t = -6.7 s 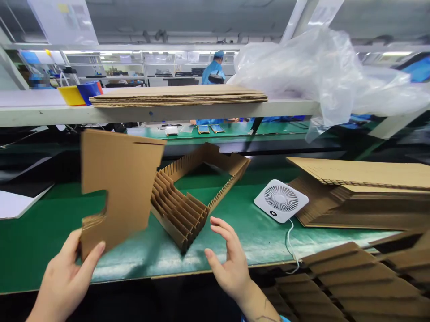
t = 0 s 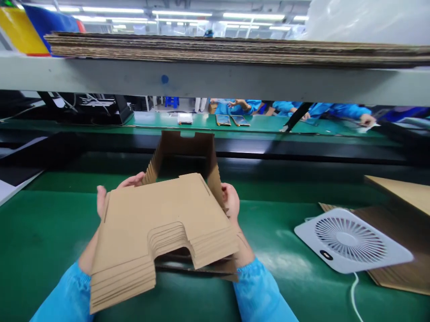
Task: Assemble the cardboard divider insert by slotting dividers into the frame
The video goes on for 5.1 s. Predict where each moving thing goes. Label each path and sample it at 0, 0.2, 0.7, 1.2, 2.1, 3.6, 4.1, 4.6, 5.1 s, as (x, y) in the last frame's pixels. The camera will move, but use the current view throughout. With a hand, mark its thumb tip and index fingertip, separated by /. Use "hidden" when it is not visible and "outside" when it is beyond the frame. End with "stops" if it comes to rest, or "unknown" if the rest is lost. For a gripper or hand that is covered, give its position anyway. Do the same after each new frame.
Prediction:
slotted cardboard frame: (185, 174) (182, 169) (183, 165) (183, 165) (183, 165) (173, 175) (175, 175) (178, 173) (178, 173)
stack of cardboard dividers: (165, 228) (165, 228) (176, 231) (182, 227) (187, 227) (176, 259) stops
left hand: (97, 183)/(134, 179) (89, 190)/(119, 183) (121, 195)/(128, 190) (113, 211)/(138, 188) (110, 205)/(138, 190) (121, 204)/(134, 205) (124, 197)/(133, 195) (113, 203)/(132, 195) (122, 211)/(139, 198)
right hand: (225, 185)/(219, 189) (216, 185)/(212, 186) (225, 181)/(224, 181) (242, 189)/(228, 193) (243, 192)/(240, 190) (222, 203)/(218, 204) (221, 195)/(215, 203) (234, 198)/(229, 200) (239, 213)/(228, 200)

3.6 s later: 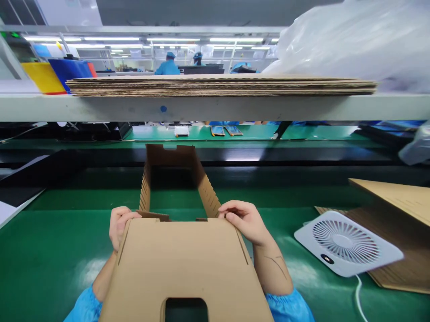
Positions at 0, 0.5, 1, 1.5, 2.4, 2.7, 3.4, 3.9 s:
stack of cardboard dividers: (185, 271) (185, 271) (185, 271) (185, 271) (190, 258) (189, 261) (190, 265) (189, 271)
left hand: (127, 219)/(138, 219) (129, 212)/(137, 209) (119, 218)/(137, 209) (128, 226)/(143, 212) (133, 207)/(139, 201) (134, 208)/(136, 206) (132, 211)/(133, 211) (134, 218)/(132, 214)
right hand: (222, 213)/(218, 214) (221, 206)/(216, 214) (233, 208)/(228, 210) (238, 222)/(228, 210) (230, 207)/(228, 203) (232, 208)/(229, 208) (234, 213)/(228, 211) (234, 216)/(228, 213)

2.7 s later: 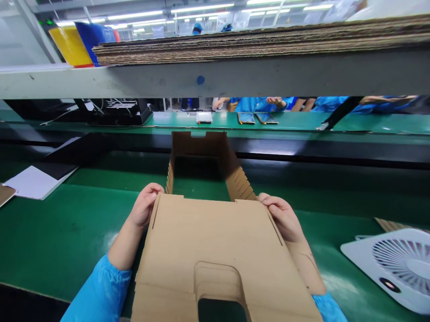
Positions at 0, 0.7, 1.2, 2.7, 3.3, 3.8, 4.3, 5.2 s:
stack of cardboard dividers: (216, 258) (219, 263) (223, 271) (221, 269) (226, 266) (225, 267) (213, 263) (219, 268)
left hand: (156, 194)/(157, 192) (155, 197)/(155, 197) (157, 205)/(154, 200) (152, 209)/(157, 203) (152, 204)/(157, 204) (157, 200)/(158, 201) (154, 210)/(158, 202) (152, 202)/(151, 201)
right hand: (268, 207)/(262, 206) (272, 213)/(261, 208) (271, 216)/(261, 211) (272, 220)/(265, 210) (265, 210)/(263, 208) unknown

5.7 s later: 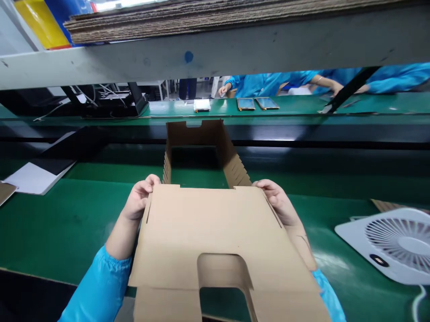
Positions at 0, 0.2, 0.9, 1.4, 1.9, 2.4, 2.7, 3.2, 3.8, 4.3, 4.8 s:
stack of cardboard dividers: (222, 264) (219, 255) stops
single notched cardboard divider: (218, 231) (219, 228) (211, 231) (208, 233) (199, 179) (199, 178) (207, 172) (213, 170) (213, 187) (210, 192) (208, 191)
left hand: (150, 203)/(148, 195) (158, 200)/(149, 198) (152, 197)/(151, 196) (151, 195)/(150, 196) (153, 193)/(151, 187) (153, 189)/(150, 188) (156, 190)/(150, 193) (158, 189)/(154, 194) (159, 190)/(157, 190) (152, 192)/(156, 190) (156, 189)/(147, 177)
right hand: (268, 199)/(256, 187) (268, 200)/(256, 187) (263, 197)/(259, 191) (267, 202)/(270, 203) (267, 190)/(263, 194) (259, 187)/(257, 191) (262, 189)/(263, 193) (265, 187)/(267, 189) (262, 186)/(262, 187) (273, 187)/(263, 179) (270, 183)/(272, 179)

